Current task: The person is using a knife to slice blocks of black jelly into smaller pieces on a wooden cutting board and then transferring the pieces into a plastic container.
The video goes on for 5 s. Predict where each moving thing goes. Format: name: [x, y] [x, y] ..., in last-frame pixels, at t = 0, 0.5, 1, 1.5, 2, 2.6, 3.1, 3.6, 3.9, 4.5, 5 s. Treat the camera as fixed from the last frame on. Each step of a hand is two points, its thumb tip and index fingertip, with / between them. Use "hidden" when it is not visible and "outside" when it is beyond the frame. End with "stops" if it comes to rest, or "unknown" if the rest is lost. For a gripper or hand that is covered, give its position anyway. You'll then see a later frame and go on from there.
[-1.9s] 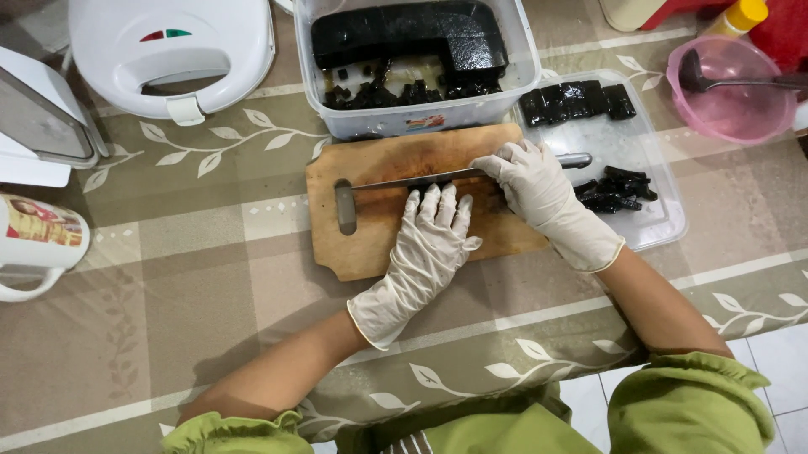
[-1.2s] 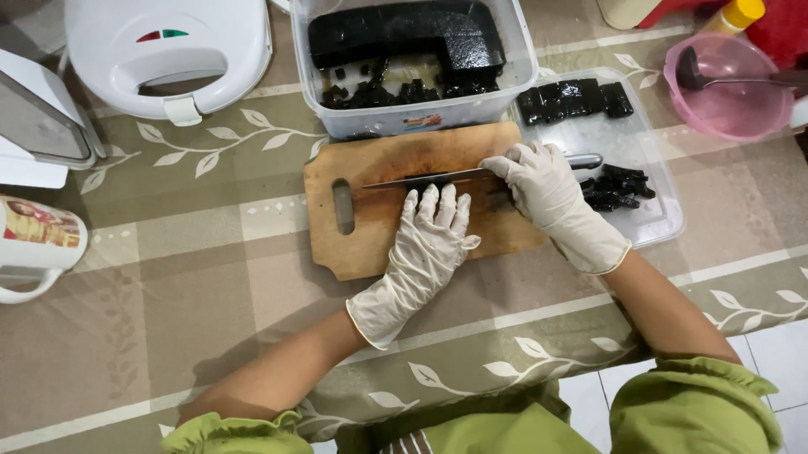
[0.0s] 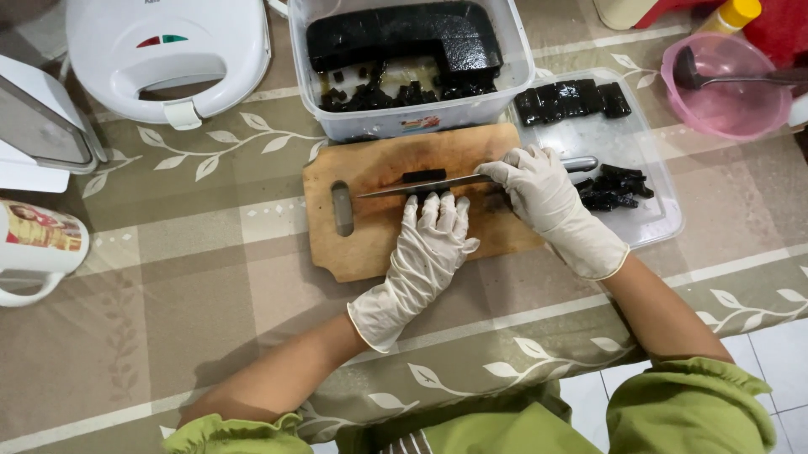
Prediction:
kitchen knife with grey handle: [476, 179] [471, 180] [482, 179] [481, 177] [443, 222] stops
black jelly strip: [424, 174] [424, 174] [424, 174] [424, 174] [427, 173] [426, 175] [422, 176] [410, 167] [408, 165] [411, 169] [443, 180]
black jelly strip: hidden hidden hidden [429, 183] [429, 183] [429, 183] [429, 183] [430, 183] [431, 183] [449, 183] [588, 176]
left hand: [476, 243]/[465, 199] [475, 243]/[465, 199] [476, 244]/[466, 200] [481, 240]/[471, 204] [421, 180]/[416, 158] [428, 189]/[417, 171] [425, 184]/[415, 173] [416, 175]/[406, 162] [412, 172]/[402, 160] [412, 176]/[404, 163] [442, 189]/[433, 176]
right hand: [506, 185]/[485, 174] [498, 183]/[480, 175] [515, 182]/[494, 175] [515, 185]/[491, 172] [466, 238]/[444, 214] [458, 244]/[442, 225] [461, 208]/[455, 190] [448, 191]/[440, 169] [444, 195]/[434, 178] [468, 190]/[459, 172] [606, 186]/[602, 170]

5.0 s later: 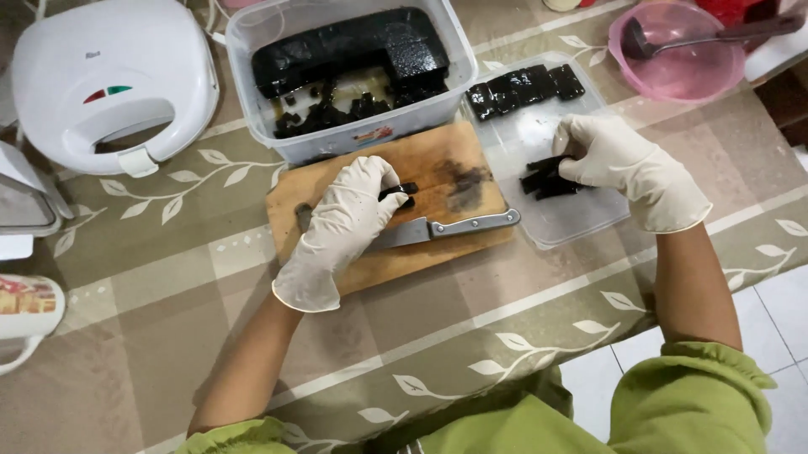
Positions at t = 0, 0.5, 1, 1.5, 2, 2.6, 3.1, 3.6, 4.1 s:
black jelly strip: [399, 190] [532, 170] [557, 170] [546, 177] [546, 177] [546, 177] [546, 177] hidden hidden
black jelly strip: [545, 164] [581, 155] [581, 156] [581, 156] [581, 156] [581, 156] [581, 156] hidden hidden
black jelly strip: [401, 204] [401, 204] [401, 204] [401, 204] [401, 204] [395, 213] [401, 209] [528, 161] [587, 149]
left hand: [401, 198]/[391, 187] [529, 179]/[518, 162] [556, 180]/[548, 164] [467, 180]/[460, 161] [381, 214]/[374, 197] [389, 221]/[380, 208] [397, 216]/[390, 203] [526, 168]/[522, 153] [578, 151]/[576, 143]
right hand: [566, 171]/[560, 156] [607, 171]/[588, 156] [599, 172]/[593, 154] [572, 153]/[567, 134] [422, 199]/[413, 182] [411, 219]/[409, 203] [409, 222]/[408, 199] [535, 172]/[537, 155] [593, 154]/[594, 147]

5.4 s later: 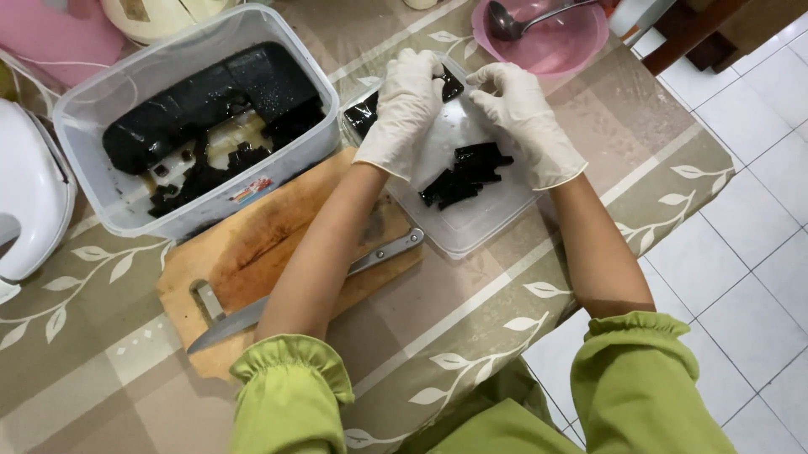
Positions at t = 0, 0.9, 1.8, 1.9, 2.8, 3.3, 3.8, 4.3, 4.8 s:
black jelly block: [449, 84] [450, 83] [448, 84] [448, 84] [431, 101] [297, 233] [261, 242] [278, 245] [282, 245]
left hand: [442, 79]/[436, 73] [446, 89]/[451, 81] [444, 83]/[439, 59] [441, 84]/[437, 68] [433, 99]/[429, 86] [295, 244]/[285, 230] [255, 252]/[244, 239] [274, 252]/[257, 251] [278, 267]/[258, 243]
right hand: [472, 94]/[471, 84] [457, 97]/[467, 85] [457, 100]/[461, 81] [457, 98]/[461, 81] [425, 129]/[429, 121] [303, 249]/[295, 229] [278, 249]/[282, 233] [291, 241]/[293, 236] [310, 255]/[284, 224]

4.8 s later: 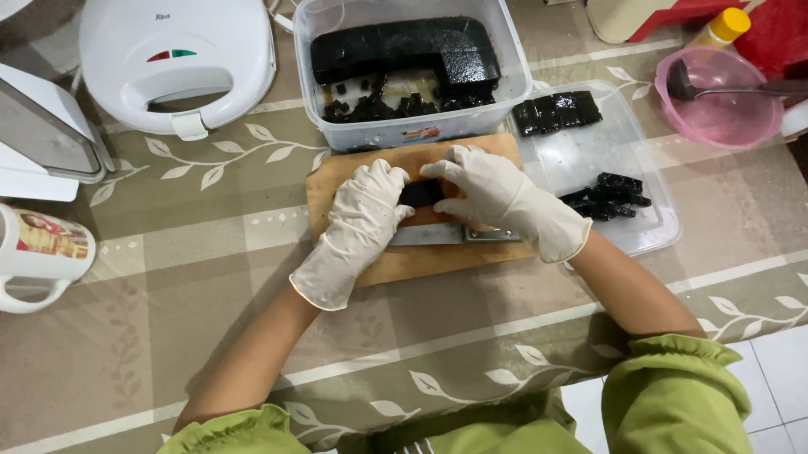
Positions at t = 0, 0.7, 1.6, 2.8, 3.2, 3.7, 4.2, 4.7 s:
kitchen knife with grey handle: [437, 233] [437, 233] [438, 233] [457, 170] [460, 174] [456, 177] stops
left hand: [409, 210]/[403, 183] [408, 209]/[408, 185] [400, 193]/[397, 172] [468, 252]/[462, 200] [469, 249]/[463, 208] stops
right hand: [440, 212]/[430, 176] [444, 214]/[436, 180] [462, 253]/[456, 218] [481, 169]/[472, 167] [483, 172]/[478, 172] [478, 173]/[474, 176] [478, 175]/[473, 177] [475, 176]/[469, 182]

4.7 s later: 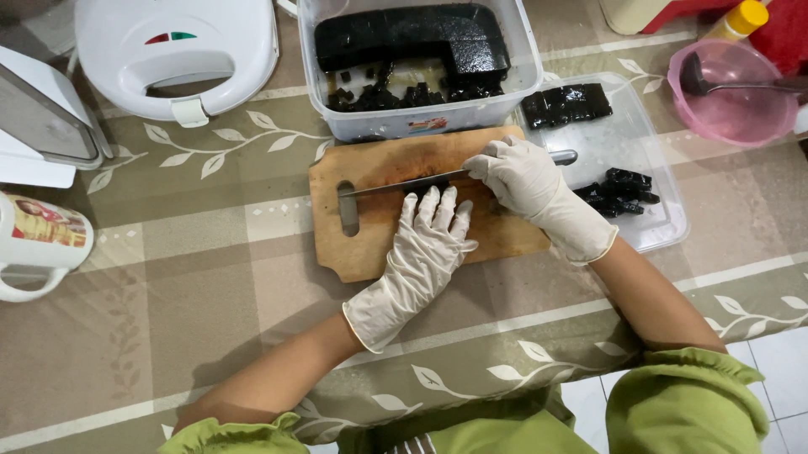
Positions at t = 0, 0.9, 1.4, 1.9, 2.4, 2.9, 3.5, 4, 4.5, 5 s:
kitchen knife with grey handle: [458, 174] [486, 171] [497, 166] [488, 177] [480, 178] [484, 178] [483, 183] [451, 215] stops
left hand: [473, 246]/[467, 203] [473, 245]/[469, 203] [473, 244]/[469, 202] [474, 242]/[469, 202] [473, 242]/[468, 202] [473, 243]/[468, 203] [478, 227]/[479, 193] [416, 192]/[412, 180] [415, 189]/[410, 178] [417, 184]/[407, 176]
right hand: [481, 170]/[475, 176] [508, 168]/[502, 170] [524, 164]/[512, 166] [511, 174]/[502, 175] [502, 178]/[493, 177] [506, 180]/[495, 177] [507, 187]/[495, 179] [472, 226]/[453, 205] [459, 233]/[458, 220] [468, 197]/[461, 178]

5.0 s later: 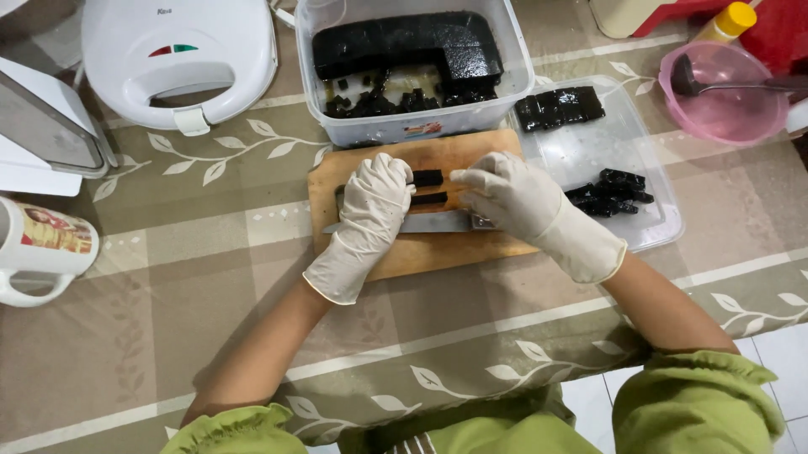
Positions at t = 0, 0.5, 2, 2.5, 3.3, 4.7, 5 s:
black jelly strip: [423, 174] [399, 170] [469, 183] [595, 170] [592, 170] [583, 183] [583, 183]
black jelly strip: [425, 182] [425, 174] [589, 169] [610, 165] [610, 169] [603, 172] [603, 172]
left hand: [415, 187]/[405, 180] [396, 153]/[386, 161] [470, 190]/[464, 174] [591, 177]/[586, 166] [566, 185]/[563, 172] [416, 209]/[413, 194] [424, 209]/[425, 197]
right hand: [465, 199]/[457, 180] [437, 183]/[432, 156] [606, 178]/[610, 166] [620, 171]/[619, 163] [611, 171]/[603, 166] [440, 212]/[429, 187] [438, 214]/[432, 186]

